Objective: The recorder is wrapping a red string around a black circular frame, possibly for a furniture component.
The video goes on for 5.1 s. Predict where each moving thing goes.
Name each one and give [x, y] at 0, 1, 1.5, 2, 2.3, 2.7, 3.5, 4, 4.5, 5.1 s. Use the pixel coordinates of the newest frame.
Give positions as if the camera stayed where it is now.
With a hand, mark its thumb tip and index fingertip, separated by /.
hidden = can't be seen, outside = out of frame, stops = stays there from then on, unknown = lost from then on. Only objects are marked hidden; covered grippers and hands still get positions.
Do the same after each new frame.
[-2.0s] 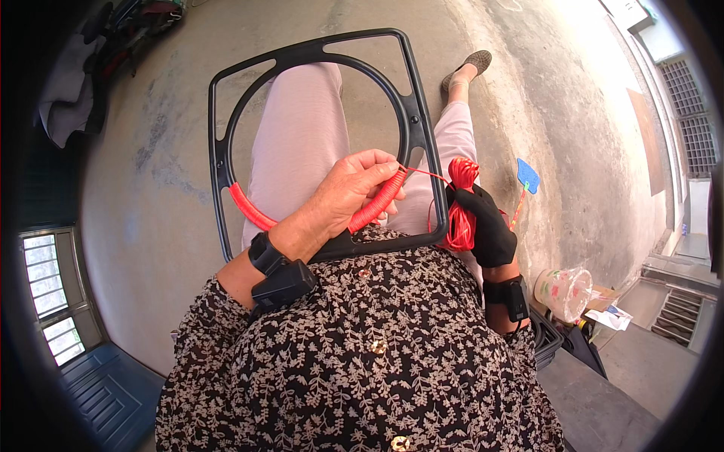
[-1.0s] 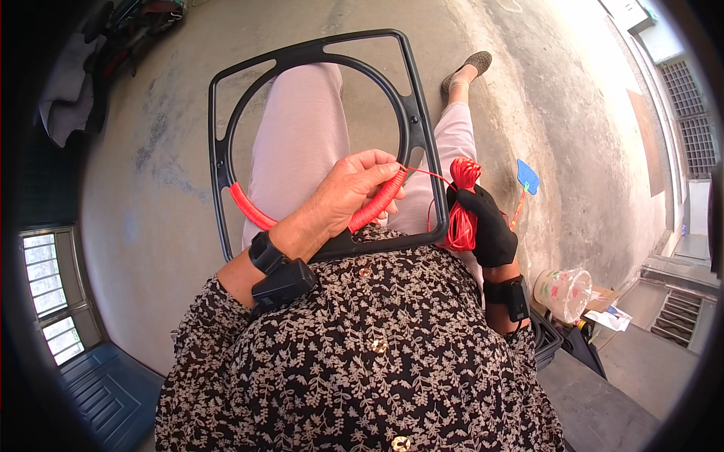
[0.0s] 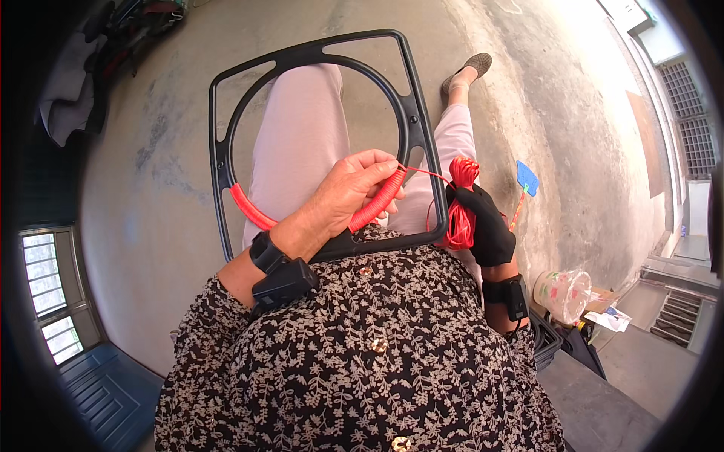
bundle of red string: [460, 203] [462, 202] [462, 202] [462, 202] [462, 202] [463, 202] [462, 201] [462, 201] [466, 199] [493, 188]
right hand: [462, 189]/[448, 189] [467, 186]/[452, 185] [468, 186]/[452, 186] [470, 187]/[453, 185] [470, 186]/[454, 183] [470, 186]/[455, 183] [471, 184]/[455, 182] [469, 184]/[455, 182] [476, 184]/[458, 183] [503, 179]/[488, 162]

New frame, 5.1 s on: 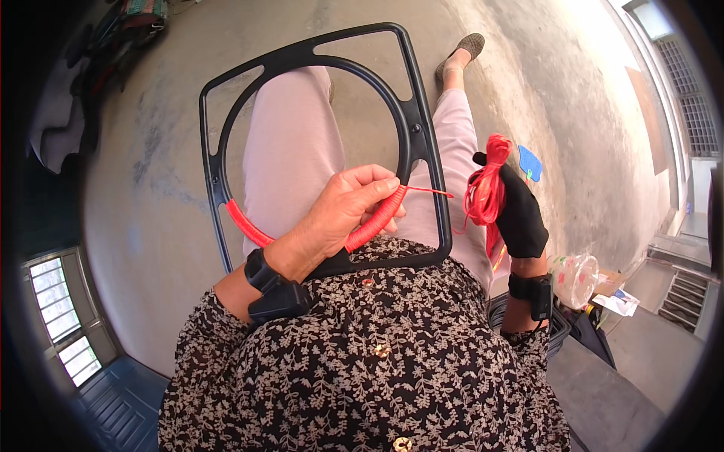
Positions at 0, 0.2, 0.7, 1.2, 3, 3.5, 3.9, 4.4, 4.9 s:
black frame with circular ring: [318, 151] [320, 150] [324, 157] [320, 154] [293, 196] [287, 199] [290, 195] [296, 192] [290, 192]
bundle of red string: [488, 183] [467, 182] [378, 133] [393, 179] [566, 218] [529, 197] [522, 132] [354, 209] [377, 237]
left hand: [391, 179]/[396, 188] [395, 180]/[402, 188] [403, 187]/[403, 187] [404, 184]/[411, 191] [361, 206]/[374, 218] [368, 215]/[379, 229] [366, 212]/[374, 219] [380, 207]/[376, 207] [372, 198]/[387, 196]
right hand: [497, 174]/[482, 156] [476, 175]/[464, 161] [401, 140]/[385, 125] [418, 175]/[411, 149] [568, 210]/[562, 189] [517, 184]/[520, 176] [515, 112]/[514, 95] [353, 184]/[349, 182] [401, 242]/[371, 207]

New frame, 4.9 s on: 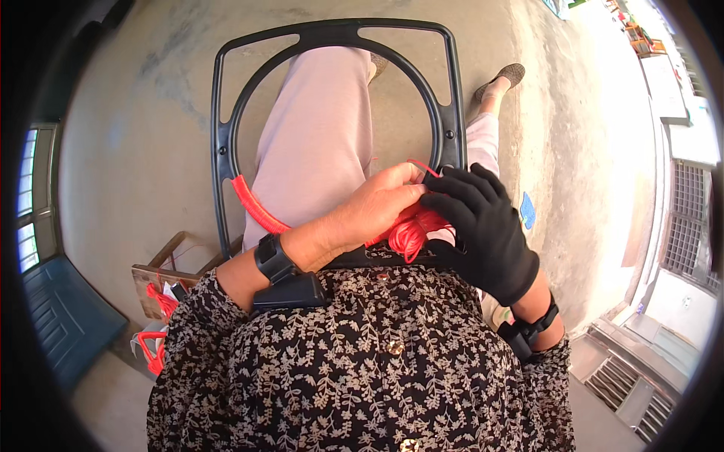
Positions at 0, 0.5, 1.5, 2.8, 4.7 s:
bundle of red string: [414, 227] [464, 236] [432, 114] [429, 205] [596, 240]
left hand: [423, 187]/[433, 190] [416, 185]/[421, 195] [414, 185]/[415, 187] [419, 183]/[428, 187] [421, 182]/[423, 198]
right hand: [437, 241]/[432, 198] [476, 240]/[463, 211] [457, 125]/[444, 97] [456, 229]/[456, 193] [591, 231]/[590, 242]

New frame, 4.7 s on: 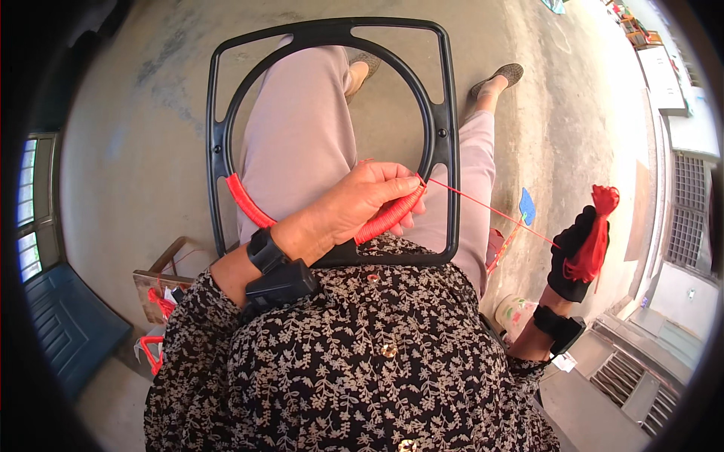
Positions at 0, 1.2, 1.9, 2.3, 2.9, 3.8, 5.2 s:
bundle of red string: [595, 232] [430, 198] [568, 226] [561, 177] [391, 125] [435, 200] [408, 116]
left hand: [415, 177]/[417, 193] [421, 179]/[423, 184] [411, 175]/[410, 191] [408, 173]/[409, 182] [413, 181]/[407, 177] [416, 170]/[420, 179] [409, 178]/[406, 177]
right hand: [589, 224]/[589, 235] [452, 178]/[440, 152] [575, 208]/[547, 188] [578, 165]/[561, 150] [412, 140]/[392, 119] [436, 226]/[450, 172] [441, 119]/[426, 88]

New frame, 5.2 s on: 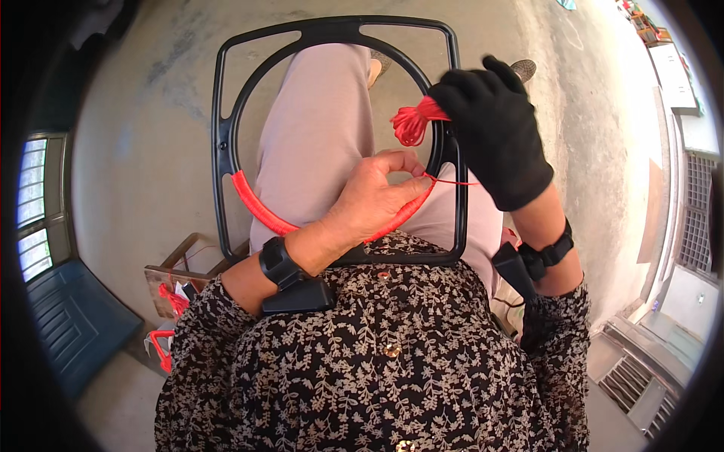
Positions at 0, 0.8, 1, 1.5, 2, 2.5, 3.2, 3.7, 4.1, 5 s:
bundle of red string: [424, 115] [424, 214] [466, 219] [608, 231] [596, 210] [415, 120] [425, 168] [432, 173] [442, 201] [443, 197]
left hand: [426, 181]/[422, 179] [439, 174]/[440, 180] [433, 171]/[432, 179] [427, 168]/[428, 183] [426, 165]/[428, 174] [429, 178]/[427, 176] [433, 172]/[435, 179] [429, 169]/[434, 177] stops
right hand: [460, 119]/[443, 86] [453, 222]/[447, 186] [462, 237]/[471, 193] [617, 224]/[603, 205] [603, 204]/[594, 190] [445, 129]/[433, 111] [459, 184]/[457, 152] [447, 210]/[455, 184] [456, 231]/[462, 188] [461, 204]/[454, 175]

